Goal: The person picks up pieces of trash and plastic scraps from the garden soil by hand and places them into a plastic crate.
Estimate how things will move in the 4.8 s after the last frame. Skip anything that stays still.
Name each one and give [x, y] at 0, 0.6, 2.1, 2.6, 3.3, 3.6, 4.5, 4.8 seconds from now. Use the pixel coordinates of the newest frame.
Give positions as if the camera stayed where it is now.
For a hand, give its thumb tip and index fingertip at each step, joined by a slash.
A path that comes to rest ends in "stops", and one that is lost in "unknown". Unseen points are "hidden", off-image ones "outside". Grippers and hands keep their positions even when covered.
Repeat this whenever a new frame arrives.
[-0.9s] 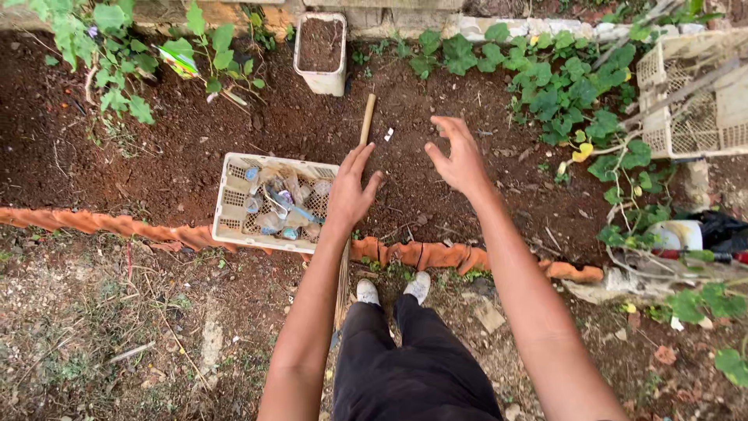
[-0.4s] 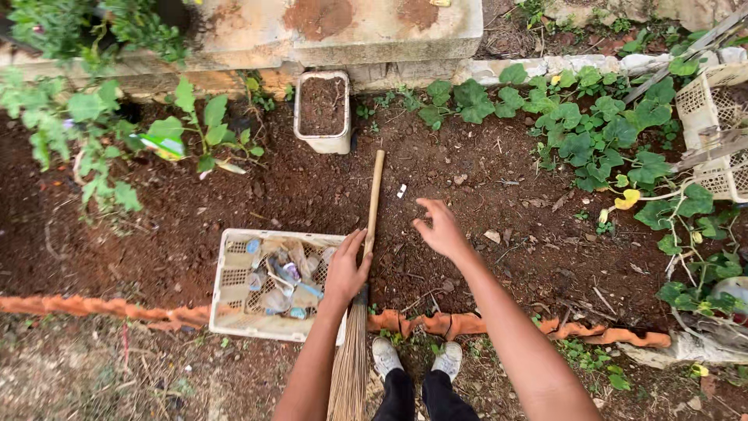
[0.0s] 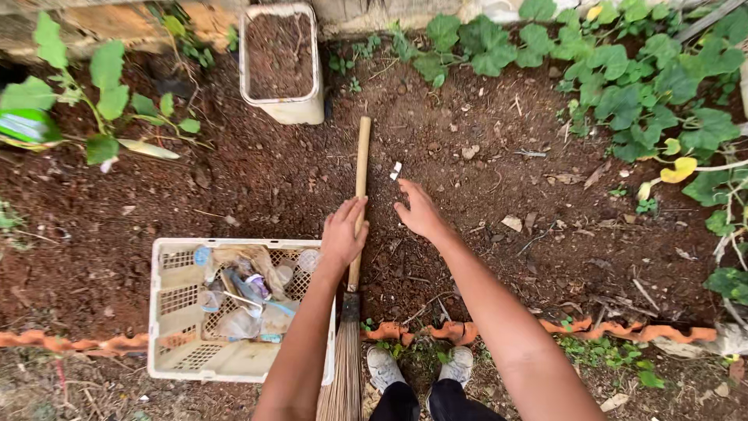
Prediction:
left hand: [366, 223]/[366, 197] [345, 186]/[346, 166] [312, 369]/[303, 329] outside outside outside/[316, 402] [336, 197]/[333, 177] [354, 189]/[351, 173]
right hand: [395, 206]/[400, 180] [374, 176]/[380, 155] [431, 326]/[444, 276] outside/[218, 392] outside/[274, 359] [445, 414]/[463, 339] [377, 184]/[383, 163] [383, 176]/[386, 157]

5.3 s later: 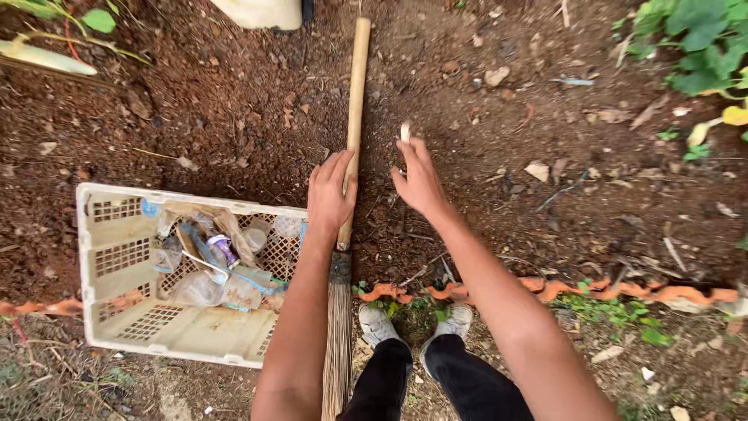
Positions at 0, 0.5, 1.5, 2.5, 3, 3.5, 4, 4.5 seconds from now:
small white plastic scrap: [406, 132] [294, 271] hidden hidden hidden hidden hidden hidden
left hand: [352, 175]/[349, 150] [248, 352]/[222, 320] unknown
right hand: [391, 168]/[399, 141] [296, 388]/[277, 326] unknown

